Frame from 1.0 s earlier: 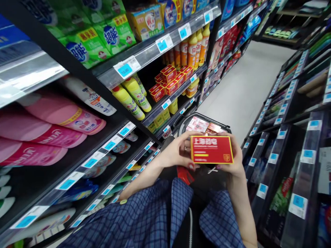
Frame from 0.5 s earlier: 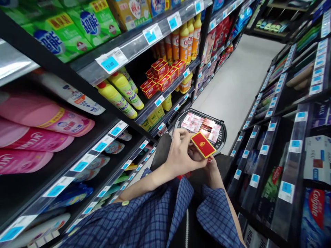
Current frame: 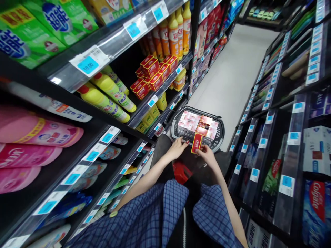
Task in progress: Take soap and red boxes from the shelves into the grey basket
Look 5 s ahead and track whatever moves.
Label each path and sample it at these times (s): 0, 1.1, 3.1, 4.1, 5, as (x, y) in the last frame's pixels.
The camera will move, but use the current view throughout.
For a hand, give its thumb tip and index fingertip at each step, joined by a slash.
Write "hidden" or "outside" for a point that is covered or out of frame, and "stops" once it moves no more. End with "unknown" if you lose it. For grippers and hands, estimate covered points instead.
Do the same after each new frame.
red soap box with yellow edges: (197, 143) (201, 127) stops
red soap box with yellow edges: hidden hidden (170, 110) (200, 154) (211, 130)
left hand: (188, 142)/(185, 138) (166, 153)/(159, 145) (167, 107)/(161, 108) (194, 157)/(194, 149) (167, 154)/(162, 144)
right hand: (194, 149)/(198, 147) (196, 129)/(206, 130) (206, 154)/(208, 146) (205, 166)/(202, 151) (212, 137)/(214, 130)

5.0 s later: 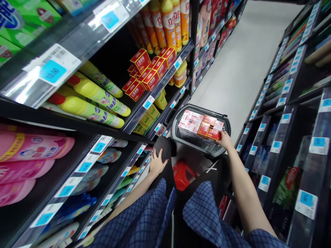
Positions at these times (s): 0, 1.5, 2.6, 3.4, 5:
red soap box with yellow edges: hidden (128, 87) (178, 198) (180, 181) hidden
left hand: (167, 159)/(161, 148) (135, 93)/(128, 86) (171, 174)/(177, 165) (180, 150)/(192, 155) (199, 138)/(200, 133)
right hand: (216, 140)/(218, 132) (220, 164)/(223, 159) (192, 207)/(200, 162) (168, 191)/(178, 172) unknown

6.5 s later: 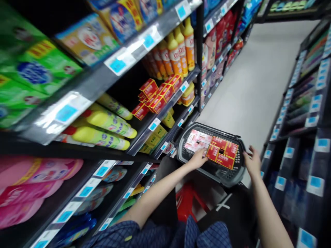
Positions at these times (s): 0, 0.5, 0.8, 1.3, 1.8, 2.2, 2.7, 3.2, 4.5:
red soap box with yellow edges: (140, 111) (141, 107) (138, 113) (159, 247) (174, 212) (175, 210) (194, 137) (199, 134) (199, 135)
left hand: (206, 157)/(208, 149) (140, 110)/(136, 108) (135, 116)/(132, 113) (153, 240)/(167, 218) (168, 194)/(175, 199) (172, 222)/(178, 193) (189, 142)/(193, 133) (194, 136)/(198, 130) (193, 138)/(198, 131)
right hand: (243, 151)/(249, 146) (236, 199)/(241, 193) (235, 196)/(240, 190) outside/(179, 227) (176, 237)/(188, 209) (177, 234)/(185, 203) (234, 210)/(246, 207) (237, 210)/(248, 208) (236, 210)/(248, 208)

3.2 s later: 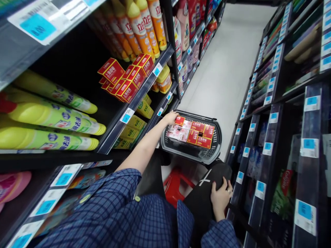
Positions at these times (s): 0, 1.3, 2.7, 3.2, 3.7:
left hand: (175, 124)/(178, 117) (175, 126)/(179, 118) (172, 125)/(176, 117) (172, 124)/(175, 113) (128, 91)/(111, 80)

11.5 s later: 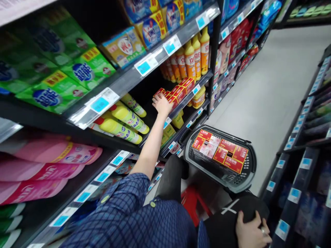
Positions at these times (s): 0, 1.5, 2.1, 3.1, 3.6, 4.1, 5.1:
pair of red soap boxes: (167, 99) (174, 227) (161, 225) (171, 213) (169, 204) (161, 180) (184, 135)
pair of red soap boxes: (172, 101) outside (214, 223) (183, 229) (187, 197) (212, 143) (213, 141)
left hand: (174, 105)/(163, 94) (166, 215)/(177, 216) (148, 232)/(174, 219) (167, 204)/(179, 204) (164, 203)/(174, 194) (159, 179)/(169, 172) (182, 133)/(185, 132)
right hand: (242, 211)/(258, 210) outside/(195, 216) (227, 214)/(212, 205) (173, 236)/(191, 206) (186, 215)/(187, 180) (210, 150)/(215, 137) (210, 147)/(216, 136)

